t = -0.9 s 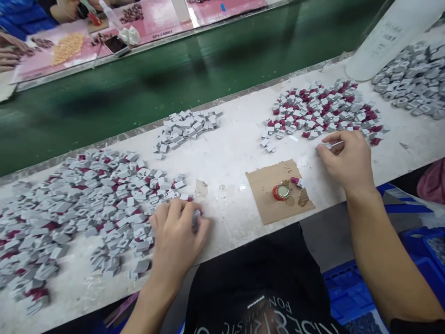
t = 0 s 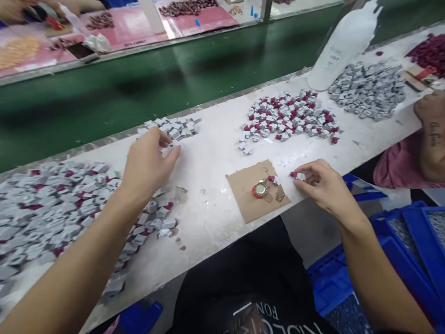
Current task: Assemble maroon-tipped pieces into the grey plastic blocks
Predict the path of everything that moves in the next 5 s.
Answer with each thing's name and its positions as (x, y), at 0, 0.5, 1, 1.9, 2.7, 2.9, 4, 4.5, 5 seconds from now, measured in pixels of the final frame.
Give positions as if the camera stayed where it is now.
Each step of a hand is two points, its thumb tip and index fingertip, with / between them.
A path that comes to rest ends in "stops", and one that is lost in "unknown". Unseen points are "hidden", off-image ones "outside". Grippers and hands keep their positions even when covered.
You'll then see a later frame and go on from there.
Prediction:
grey plastic block: (167, 150) (226, 207) (238, 203) (255, 188) (266, 189) (264, 193) (187, 212) stops
maroon-tipped grey piece: (298, 175) (295, 177) (268, 191) (283, 186) (275, 191) (272, 194) hidden hidden hidden
grey plastic block: hidden hidden hidden hidden hidden hidden hidden (186, 162) (217, 191)
maroon-tipped grey piece: hidden hidden hidden hidden hidden hidden (307, 155) (300, 163) (296, 166)
left hand: (182, 146)/(174, 148) (225, 208)/(228, 206) (237, 206)/(244, 200) (262, 194)/(258, 188) (275, 192)/(274, 187) (271, 197)/(271, 192) (164, 152)/(169, 145) (189, 161)/(185, 163) (221, 194)/(216, 190)
right hand: (290, 177)/(294, 172) (294, 182)/(293, 175) (274, 193)/(269, 190) (283, 189)/(284, 182) (277, 193)/(277, 187) (271, 197)/(271, 192) (307, 161)/(309, 156) (305, 171)/(300, 164) (295, 168)/(297, 165)

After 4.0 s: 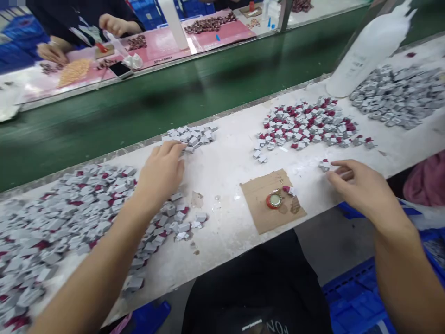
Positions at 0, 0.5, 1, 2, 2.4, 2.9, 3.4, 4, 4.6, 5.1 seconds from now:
grey plastic block: hidden (203, 168) (232, 199) (245, 210) (245, 212) (261, 202) (280, 198) (277, 215) (201, 207) hidden
maroon-tipped grey piece: (325, 165) (316, 173) (313, 177) (282, 202) (283, 200) (296, 196) (297, 200) (286, 216) (207, 206) hidden
left hand: (184, 159)/(188, 151) (205, 167)/(202, 169) (235, 203)/(230, 198) (243, 213)/(247, 209) (244, 214)/(249, 210) (268, 208)/(270, 201) (289, 204)/(288, 197) (287, 223)/(285, 218) (205, 209)/(208, 205) (186, 184)/(178, 172)
right hand: (325, 172)/(327, 166) (322, 183)/(317, 174) (312, 179)/(314, 175) (288, 204)/(282, 202) (289, 202)/(283, 199) (297, 196)/(297, 193) (299, 200)/(298, 197) (287, 218)/(286, 216) (340, 152)/(342, 137) (325, 169)/(325, 166)

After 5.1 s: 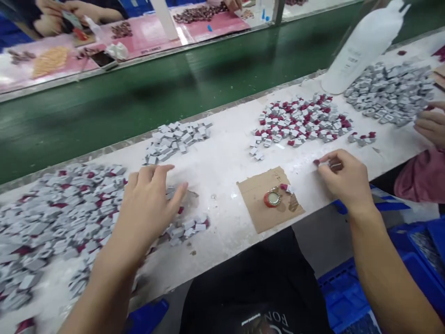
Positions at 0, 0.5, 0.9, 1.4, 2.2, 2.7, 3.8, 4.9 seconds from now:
grey plastic block: hidden (152, 175) (215, 181) (267, 224) (259, 215) hidden (259, 206) (273, 202)
maroon-tipped grey piece: (320, 163) (314, 181) (296, 189) (278, 225) (285, 210) (281, 199) (284, 200) (282, 206)
left hand: (181, 183)/(173, 170) (159, 173)/(157, 172) (222, 186)/(219, 181) (277, 220)/(280, 227) (264, 216)/(274, 210) (244, 212)/(253, 203) (263, 213)/(262, 205) (284, 207)/(281, 200)
right hand: (322, 165)/(322, 162) (314, 183)/(315, 180) (298, 195)/(307, 189) (283, 240)/(277, 237) (289, 214)/(295, 213) (289, 204)/(283, 205) (290, 201)/(287, 199) (283, 209)/(282, 202)

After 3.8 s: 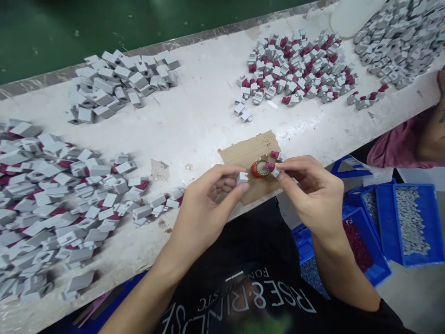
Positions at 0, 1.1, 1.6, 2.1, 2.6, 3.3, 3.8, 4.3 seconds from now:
grey plastic block: (243, 177) (262, 171) (209, 174) hidden hidden hidden hidden hidden
maroon-tipped grey piece: (273, 170) (272, 175) (217, 173) hidden hidden hidden hidden hidden
maroon-tipped grey piece: hidden hidden hidden (357, 105) (318, 132) (298, 152) (295, 153) (299, 158)
left hand: (248, 185)/(247, 176) (274, 177)/(272, 169) (212, 182)/(219, 174) unknown
right hand: (280, 170)/(277, 167) (272, 179)/(274, 171) (282, 168)/(279, 152) (351, 108)/(358, 97) (321, 138)/(321, 130) (300, 154)/(299, 147) (300, 154)/(294, 146) (302, 163)/(304, 155)

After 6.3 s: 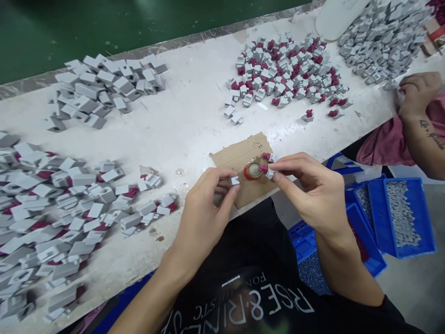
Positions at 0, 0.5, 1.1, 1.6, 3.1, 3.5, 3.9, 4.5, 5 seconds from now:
grey plastic block: (235, 180) (238, 178) (260, 165) (258, 165) hidden hidden hidden hidden hidden
maroon-tipped grey piece: (267, 172) (262, 174) (281, 165) (271, 168) hidden hidden hidden hidden hidden
grey plastic block: hidden hidden hidden hidden hidden (85, 127) (123, 148) (216, 190) (224, 194)
maroon-tipped grey piece: hidden hidden hidden hidden (288, 134) (287, 133) (288, 134) (264, 174) (263, 173)
left hand: (236, 186)/(238, 178) (238, 183)/(241, 176) (268, 170)/(267, 161) (267, 171)/(268, 165) (90, 123)/(69, 108) (97, 122)/(79, 123) (135, 149)/(127, 139) (222, 193)/(221, 187) (228, 197)/(227, 191)
right hand: (273, 175)/(267, 169) (269, 175)/(264, 171) (283, 167)/(283, 164) (276, 171)/(277, 168) (293, 134)/(288, 133) (287, 138)/(284, 134) (294, 137)/(286, 135) (271, 176)/(265, 174) (270, 175)/(265, 173)

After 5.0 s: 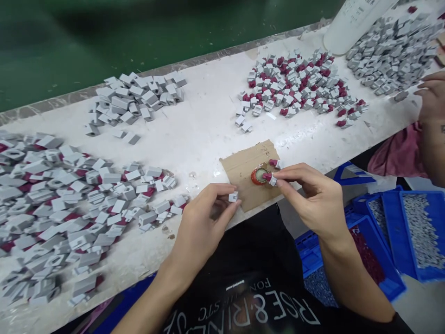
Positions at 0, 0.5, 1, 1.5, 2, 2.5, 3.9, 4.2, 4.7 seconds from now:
grey plastic block: (233, 197) (243, 189) (264, 170) (264, 189) (203, 169) hidden hidden hidden hidden
maroon-tipped grey piece: (270, 178) (270, 177) (283, 171) (275, 190) (213, 168) hidden hidden hidden hidden
grey plastic block: hidden hidden hidden hidden hidden hidden (213, 196) (244, 196) (244, 196)
maroon-tipped grey piece: hidden hidden hidden hidden hidden (334, 128) (298, 161) (275, 178) (268, 178)
left hand: (236, 200)/(236, 194) (247, 196)/(250, 186) (284, 180)/(274, 167) (280, 200)/(274, 190) (215, 175)/(215, 170) (171, 158)/(165, 151) (219, 208)/(212, 194) (249, 194)/(254, 194) (255, 197)/(254, 196)
right hand: (277, 180)/(272, 179) (278, 179)/(272, 177) (285, 172)/(288, 167) (275, 191)/(278, 189) (303, 151)/(300, 139) (332, 133)/(331, 125) (306, 165)/(299, 162) (283, 180)/(274, 178) (276, 178)/(265, 178)

